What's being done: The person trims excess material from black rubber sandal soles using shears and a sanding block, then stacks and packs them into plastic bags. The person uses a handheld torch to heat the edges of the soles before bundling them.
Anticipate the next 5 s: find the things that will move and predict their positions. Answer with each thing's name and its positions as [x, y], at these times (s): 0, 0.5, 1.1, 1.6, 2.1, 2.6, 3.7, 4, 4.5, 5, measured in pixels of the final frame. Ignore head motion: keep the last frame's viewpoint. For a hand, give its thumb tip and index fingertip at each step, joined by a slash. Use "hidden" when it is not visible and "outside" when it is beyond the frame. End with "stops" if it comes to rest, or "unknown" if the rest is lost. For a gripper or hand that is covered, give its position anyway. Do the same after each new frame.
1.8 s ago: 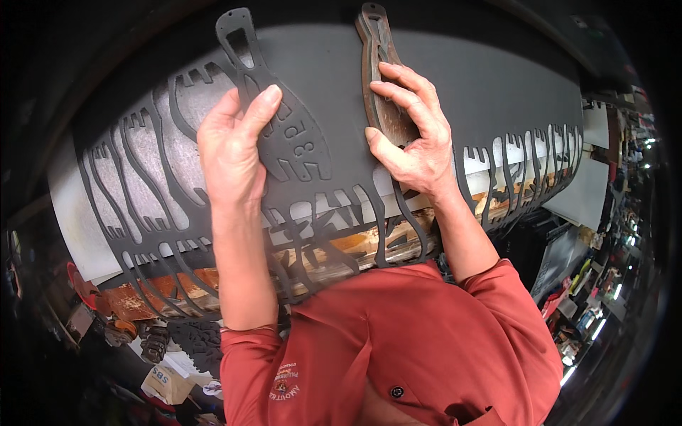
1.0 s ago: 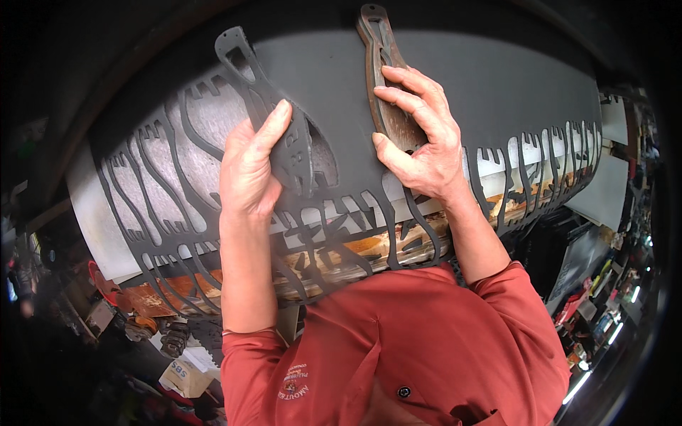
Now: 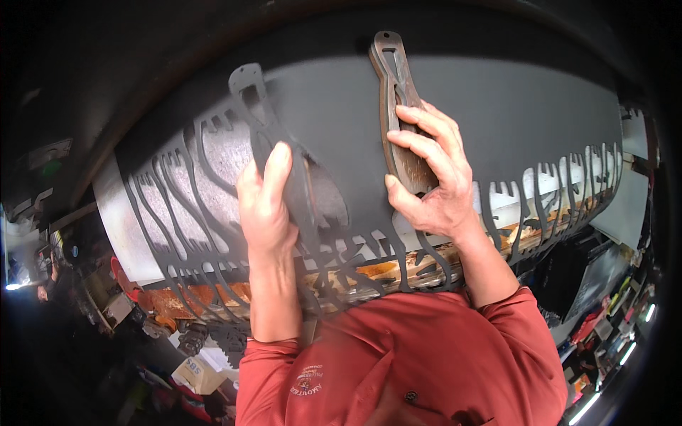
metal cutting die: [403, 113] [391, 124] [392, 123] [388, 121] [398, 124] stops
black rubber sole piece: [279, 154] [285, 174] [285, 177] [302, 183] [293, 149] [281, 157] [290, 165] [291, 167] [281, 167] [279, 165]
teal-handled scissors: hidden hidden hidden hidden hidden hidden hidden [483, 134] [393, 225] [396, 219]
left hand: [273, 147]/[293, 152] [265, 130]/[272, 145] [278, 144]/[271, 143] [296, 149]/[285, 146] [296, 137]/[285, 127] [275, 139]/[265, 128] [283, 145]/[276, 133] [290, 159]/[281, 138] [280, 169]/[272, 141] [276, 171]/[270, 140]
right hand: [400, 177]/[395, 136] [392, 186]/[384, 151] [392, 188]/[383, 151] [385, 189]/[384, 151] unknown

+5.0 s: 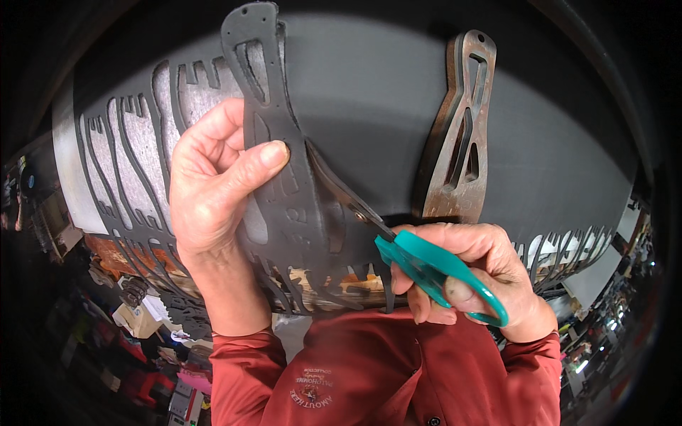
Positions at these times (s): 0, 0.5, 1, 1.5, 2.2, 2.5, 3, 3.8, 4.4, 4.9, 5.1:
metal cutting die: [458, 136] [458, 136] [458, 136] [458, 136] [458, 136] [458, 136] [458, 136] [458, 136] [458, 136] [459, 143] [475, 112]
black rubber sole piece: [279, 144] [278, 142] [279, 145] [281, 145] [266, 158] [259, 166] [173, 127] [259, 257] [312, 307] [162, 316] [157, 301]
teal-handled scissors: [403, 245] [410, 242] [403, 238] [394, 226] [406, 233] [426, 250] [417, 258] hidden hidden hidden hidden
left hand: [273, 154]/[275, 101] [274, 150]/[273, 105] [274, 146]/[271, 105] [273, 145]/[271, 107] [247, 128]/[244, 118] [199, 121]/[201, 130] [140, 125]/[147, 117] [235, 270]/[244, 259] [281, 325]/[309, 316] [164, 319]/[166, 316] [165, 324]/[157, 322]
right hand: [434, 285]/[390, 236] [456, 275]/[390, 230] [444, 274]/[382, 231] [421, 263]/[372, 225] [417, 315]/[381, 210] [409, 329]/[411, 230] [416, 303]/[412, 234] unknown

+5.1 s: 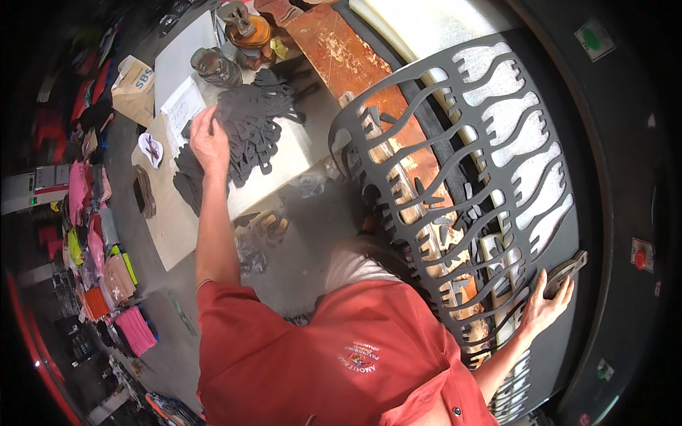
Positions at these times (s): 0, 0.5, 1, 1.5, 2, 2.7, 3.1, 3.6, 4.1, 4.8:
metal cutting die: [558, 277] [564, 273] [547, 284] [553, 280] [556, 248] [556, 242] [556, 238] hidden hidden hidden
large black rubber sheet with cutouts: [527, 261] [527, 261] [527, 261] [527, 261] [527, 261] [527, 261] [505, 269] [508, 297] [493, 321] [508, 285]
white cutting board: [426, 23] [426, 23] [426, 23] [426, 23] [426, 23] [426, 23] [435, 9] [413, 16] [416, 31] [422, 73]
left hand: [214, 120]/[212, 108] [309, 91]/[308, 75] [526, 233]/[529, 224] [529, 227]/[542, 219] [518, 277]/[549, 254] [521, 264]/[546, 251] [460, 285]/[480, 283] [465, 257]/[470, 258] [478, 303]/[484, 304] [480, 316]/[479, 312]
right hand: [544, 275]/[568, 276] [551, 270]/[570, 277] [553, 307]/[566, 278] [567, 295]/[563, 271] [560, 257]/[573, 248] [539, 270]/[569, 254] [518, 266]/[553, 254] [558, 402]/[555, 392] [508, 366]/[499, 368] [504, 354]/[497, 357]

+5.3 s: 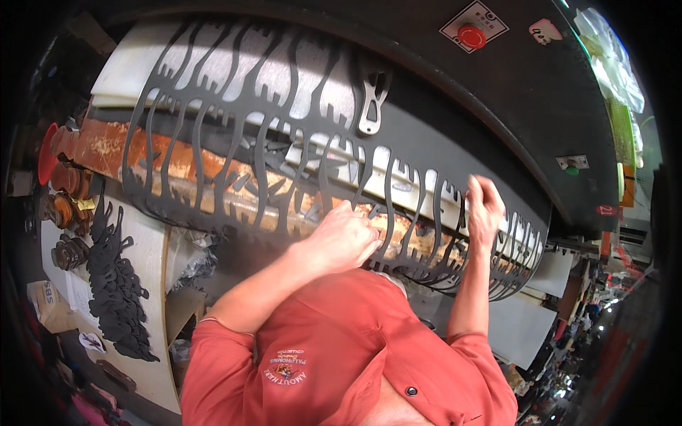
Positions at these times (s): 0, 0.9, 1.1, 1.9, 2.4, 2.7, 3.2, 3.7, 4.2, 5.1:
metal cutting die: [372, 96] [430, 139] [428, 163] [416, 156] [416, 156] [416, 156] [416, 156] [416, 156] [415, 157] [424, 134]
black rubber sole piece: hidden [376, 92] [376, 92] [388, 83] [423, 57] [417, 56] [413, 56] [456, 77] [348, 109] [95, 285]
large black rubber sheet with cutouts: [368, 144] [380, 152] stops
white cutting board: [130, 66] [142, 54] stops
left hand: [376, 236]/[367, 239] [358, 68]/[359, 54] [374, 80]/[360, 61] [363, 74]/[368, 76] [367, 75]/[365, 61] [362, 68]/[356, 42] [361, 72]/[361, 51] [371, 65]/[362, 53] [346, 96]/[354, 93] [87, 272]/[87, 281]
right hand: [471, 179]/[467, 180] [418, 148]/[474, 117] [410, 178]/[476, 155] [400, 98]/[385, 74] [417, 66]/[418, 59] [414, 65]/[414, 58] [417, 75]/[417, 63] [458, 113]/[460, 93] [404, 153]/[434, 117] [413, 145]/[432, 115]

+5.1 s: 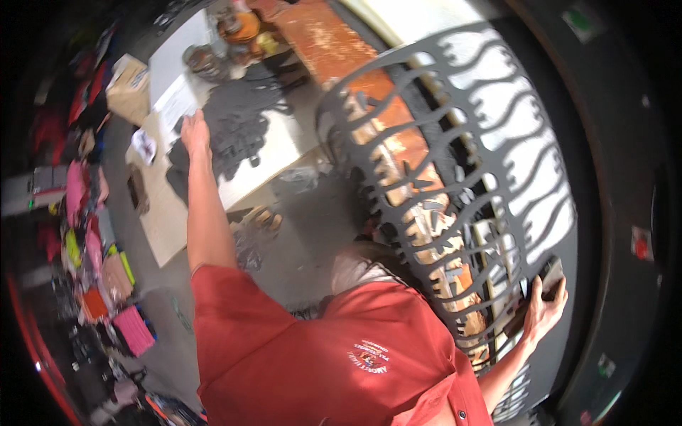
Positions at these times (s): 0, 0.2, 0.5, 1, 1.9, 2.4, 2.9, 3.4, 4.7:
metal cutting die: [548, 279] [556, 290] [560, 267] [555, 261] [557, 262] [552, 267] hidden hidden hidden
large black rubber sheet with cutouts: [517, 256] [517, 256] [517, 256] [517, 256] [508, 271] [513, 277] [504, 310] [499, 329] [515, 324]
white cutting board: [416, 17] [416, 17] [416, 17] [416, 17] outside outside [369, 5] hidden [416, 41]
left hand: [196, 108]/[187, 114] [259, 73]/[259, 67] [521, 195]/[533, 176] [518, 274]/[547, 259] [482, 307]/[495, 302] [461, 282]/[477, 284] [469, 266]/[481, 265] [482, 270]/[494, 266] [482, 334]/[485, 328]
right hand: [538, 281]/[563, 273] [545, 303]/[577, 275] [550, 290]/[551, 266] [520, 283]/[549, 267] [525, 275]/[558, 271] [531, 276]/[559, 271] [552, 407]/[546, 402] [507, 368]/[499, 369] [484, 355]/[495, 349]

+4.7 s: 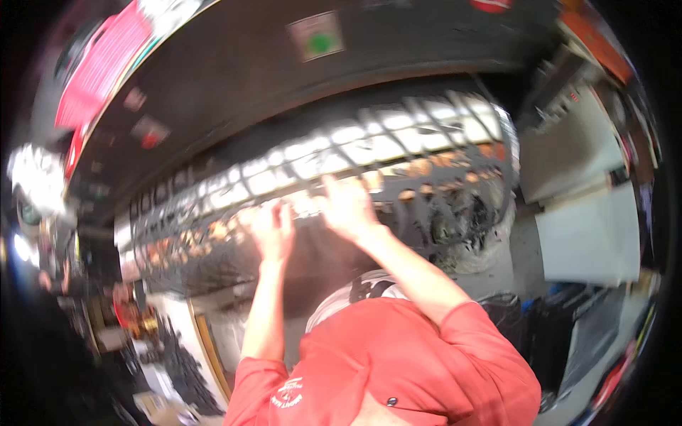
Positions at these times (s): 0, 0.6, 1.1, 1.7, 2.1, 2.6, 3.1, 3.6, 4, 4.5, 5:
metal cutting die: hidden [197, 155] [198, 152] [204, 132] [197, 112] [219, 144] [221, 149] [251, 139] [240, 135] stops
black rubber sole piece: hidden hidden hidden hidden [204, 117] [217, 146] [214, 154] [184, 177] [194, 168] [193, 178] [209, 183]
large black rubber sheet with cutouts: [304, 165] [215, 177] stops
white cutting board: [124, 234] [120, 211] stops
left hand: [281, 210]/[274, 208] [231, 208]/[232, 202] [208, 177]/[200, 161] [213, 156]/[207, 144] [213, 153]/[211, 146] [221, 158]/[215, 144] [201, 163]/[216, 159] [159, 197]/[167, 184] [165, 194]/[178, 176] [196, 177]/[208, 167] [216, 184]/[224, 178]
right hand: [310, 203]/[318, 187] [243, 172]/[239, 149] [205, 165]/[206, 146] [206, 131]/[211, 122] [200, 101]/[208, 97] [222, 140]/[234, 135] [225, 139]/[232, 135] [256, 159]/[260, 133] [210, 147]/[216, 142] [216, 167]/[218, 149] [234, 163]/[229, 157]

